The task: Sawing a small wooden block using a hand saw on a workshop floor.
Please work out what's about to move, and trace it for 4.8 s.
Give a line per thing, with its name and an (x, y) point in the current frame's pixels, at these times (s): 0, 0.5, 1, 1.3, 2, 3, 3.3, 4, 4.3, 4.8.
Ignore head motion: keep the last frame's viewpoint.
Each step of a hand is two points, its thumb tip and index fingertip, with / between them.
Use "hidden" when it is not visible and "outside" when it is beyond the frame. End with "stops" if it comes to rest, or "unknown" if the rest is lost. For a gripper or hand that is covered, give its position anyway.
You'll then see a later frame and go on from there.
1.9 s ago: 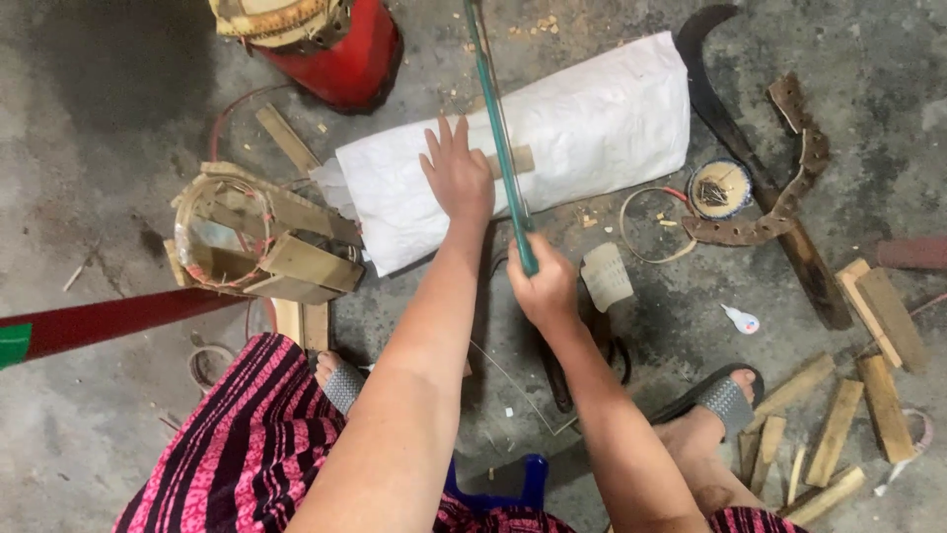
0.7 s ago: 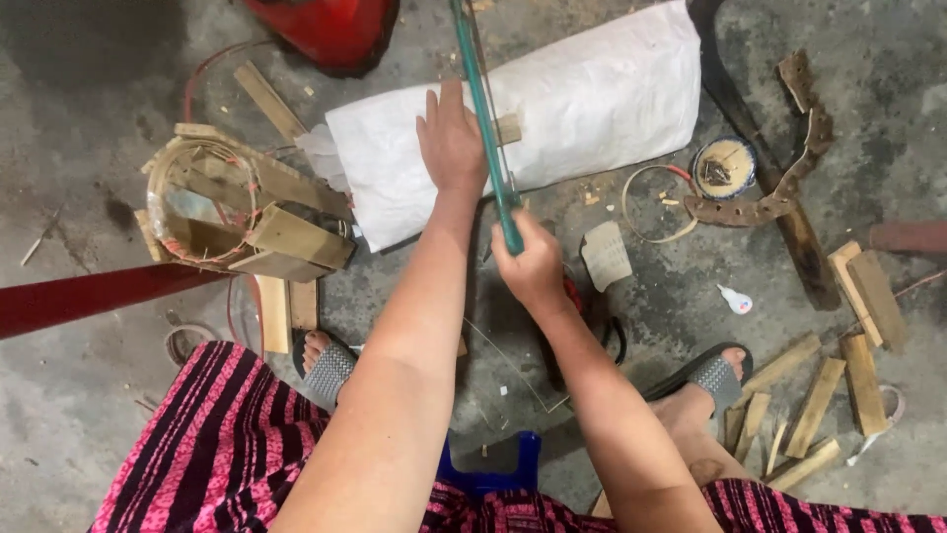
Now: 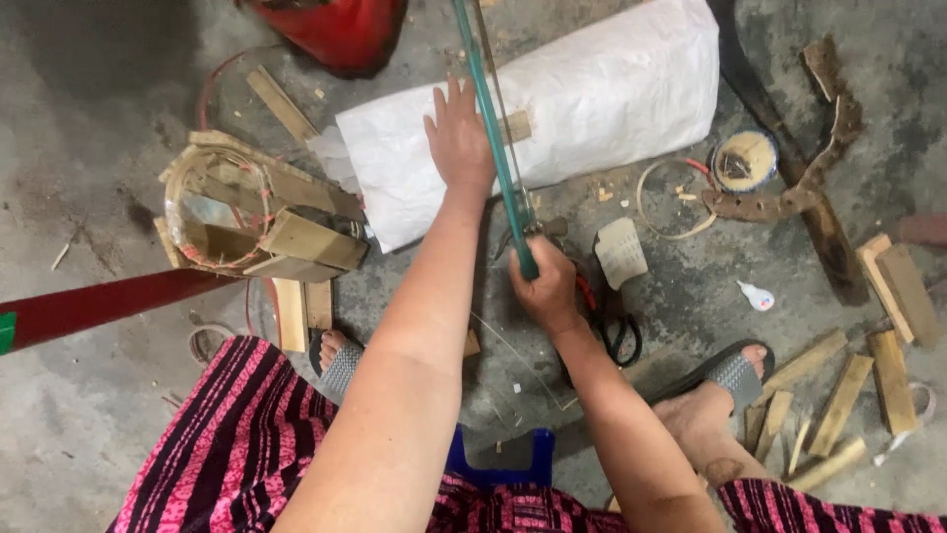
teal-framed hand saw: (494, 130) (481, 127) (488, 119) (481, 121) (531, 133) (484, 123) (482, 117) (479, 124) (479, 123) (465, 67)
small flat wooden block: (502, 130) (493, 129) (495, 133) (496, 130) (499, 127) (495, 128) (495, 126) (492, 121) (492, 123) (477, 99)
left hand: (481, 108)/(470, 82) (478, 106)/(460, 79) (477, 106)/(463, 81) (474, 109)/(457, 78) (471, 121)/(458, 77) (479, 104)/(457, 75) (480, 103)/(456, 75) (474, 100)/(453, 70) (479, 101)/(456, 66) (455, 109)/(449, 68)
right hand: (512, 253)/(520, 260) (513, 254)/(518, 261) (507, 250)/(512, 256) (496, 248)/(503, 255) (528, 253)/(532, 256) (502, 231)/(510, 241) (503, 217)/(509, 225) (507, 235)/(517, 254) (498, 244)/(509, 253) (494, 231)/(503, 220)

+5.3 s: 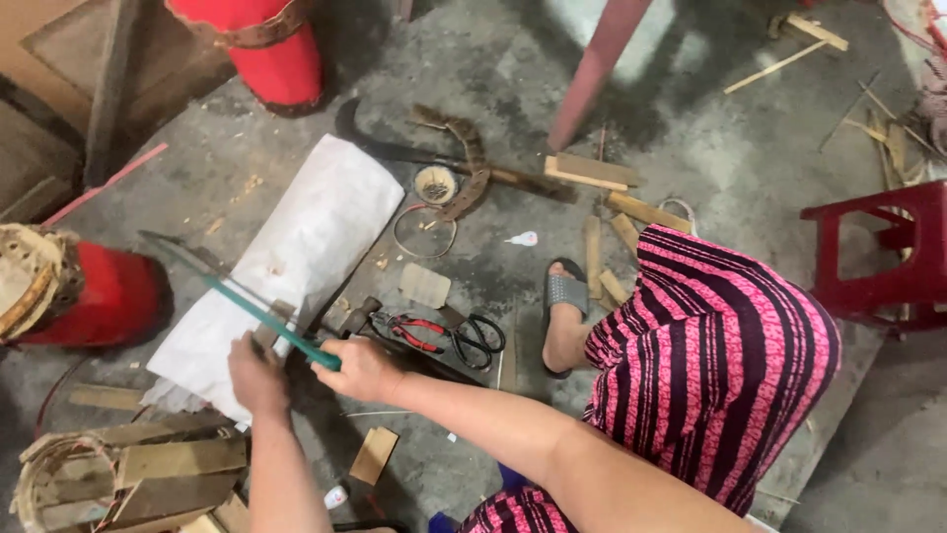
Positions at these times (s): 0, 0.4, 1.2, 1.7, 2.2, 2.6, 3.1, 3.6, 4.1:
teal-framed hand saw: (243, 301) (172, 258) (226, 152) (239, 138) (237, 243) (201, 285) (234, 270) (245, 274) (241, 267)
small flat wooden block: (269, 329) (238, 344) (206, 337) (266, 304) (238, 314) (248, 307) (257, 297) (271, 294) (276, 295)
left hand: (271, 350)/(252, 333) (240, 356)/(230, 353) (189, 348)/(208, 318) (264, 308)/(256, 293) (205, 317)/(218, 315) (215, 311)/(210, 304) (231, 311)/(209, 288) (240, 306)/(222, 288) (248, 308)/(235, 291)
right hand: (317, 368)/(324, 361) (291, 351)/(302, 351) (326, 303)/(335, 319) (337, 298)/(348, 313) (303, 335)/(311, 356) (273, 349)/(287, 367) (302, 331)/(306, 335) stops

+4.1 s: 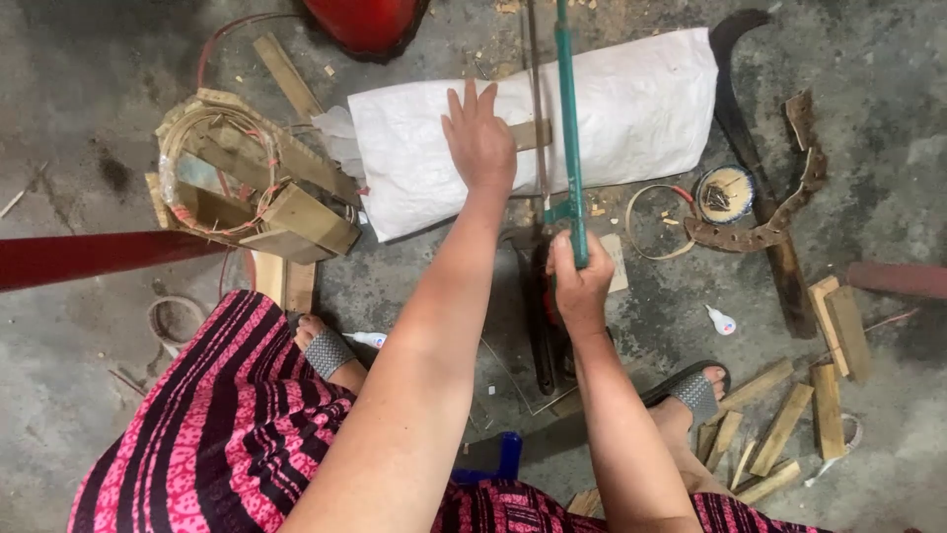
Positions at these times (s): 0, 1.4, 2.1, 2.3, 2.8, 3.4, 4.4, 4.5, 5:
teal-framed hand saw: (568, 118) (536, 101) (539, 107) (549, 154) (554, 143) (557, 128) (558, 98) (553, 102) (554, 109)
left hand: (490, 122)/(493, 89) (491, 125)/(472, 70) (505, 124)/(494, 71) (501, 124)/(488, 70) (501, 124)/(486, 69) (506, 121)/(491, 69) stops
right hand: (560, 240)/(553, 248) (538, 202)/(538, 207) (541, 238)/(550, 253) (550, 290)/(551, 290) (555, 279)/(553, 273) (556, 256)/(554, 260) (557, 219)/(553, 232) (556, 227)/(553, 236) (556, 236)/(556, 243)

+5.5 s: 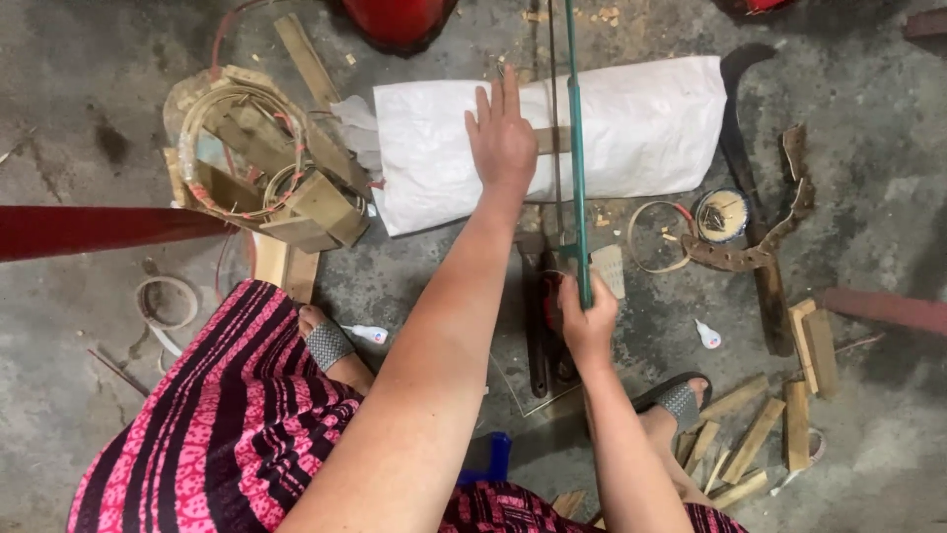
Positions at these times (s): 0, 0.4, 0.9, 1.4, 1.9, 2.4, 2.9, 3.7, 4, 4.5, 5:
teal-framed hand saw: (576, 145) (577, 144) (575, 123) (573, 107) (577, 134) (577, 140) (576, 113) (578, 108) (577, 130) (577, 106) (574, 114)
right hand: (569, 281)/(564, 294) (568, 273)/(564, 284) (565, 238)/(563, 247) (563, 223)/(560, 234) (567, 263)/(563, 276) (566, 267)/(562, 271) (563, 231)/(559, 233) (565, 220)/(560, 227) (563, 248)/(557, 251) (562, 218)/(560, 220) (560, 232)/(556, 229)

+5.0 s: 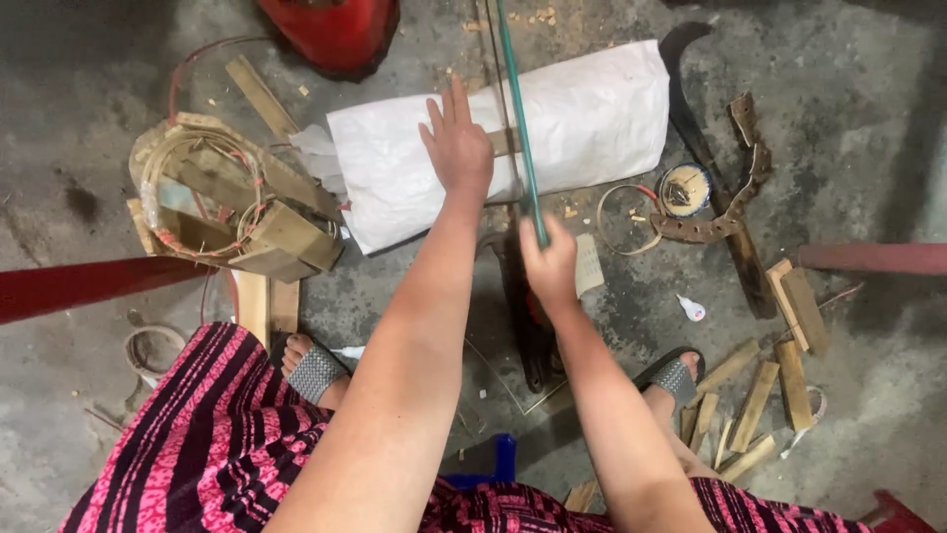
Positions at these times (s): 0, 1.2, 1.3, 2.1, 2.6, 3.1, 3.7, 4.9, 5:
teal-framed hand saw: (519, 111) (522, 108) (537, 112) (518, 119) (516, 108) (520, 146) (521, 110) (545, 117) (540, 120)
left hand: (468, 135)/(455, 79) (471, 133)/(460, 75) (479, 141)/(471, 85) (470, 128)/(459, 75) (467, 128)/(458, 74) (466, 124)/(456, 72) (470, 124)/(460, 70) (477, 142)/(486, 122) (484, 136)/(489, 124)
right hand: (526, 227)/(523, 224) (524, 220)/(522, 219) (529, 230)/(524, 242) (522, 233)/(528, 244) (518, 222)/(522, 226) (529, 273)/(537, 286) (525, 219)/(526, 220) (546, 226)/(539, 233) (540, 226)/(537, 234)

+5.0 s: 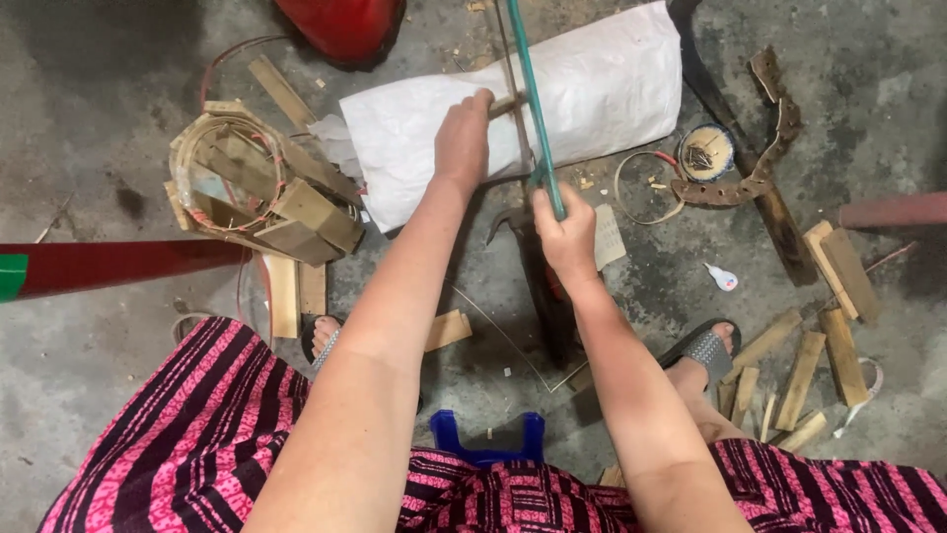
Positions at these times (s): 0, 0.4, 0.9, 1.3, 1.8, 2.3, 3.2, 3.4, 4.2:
teal-framed hand saw: (531, 92) (568, 100) (546, 99) (540, 103) (537, 106) (543, 110) (530, 101) (518, 105) (498, 104)
small flat wooden block: (497, 108) (505, 116) (507, 117) (508, 117) (510, 115) (510, 127) (504, 118) (493, 120) (499, 127)
left hand: (485, 119)/(489, 108) (478, 131)/(481, 126) (484, 127)/(487, 125) (485, 129)/(487, 124) (486, 128)/(489, 122) (487, 144)/(495, 115) (488, 135)/(490, 111) (479, 104)/(473, 110) (466, 116)/(464, 84)
right hand: (539, 197)/(538, 207) (562, 199)/(558, 209) (555, 201)/(550, 208) (551, 202)/(548, 209) (551, 202)/(546, 204) (551, 210)/(548, 221) (542, 191)/(541, 203) (533, 198)/(532, 203) (509, 221)/(519, 232)

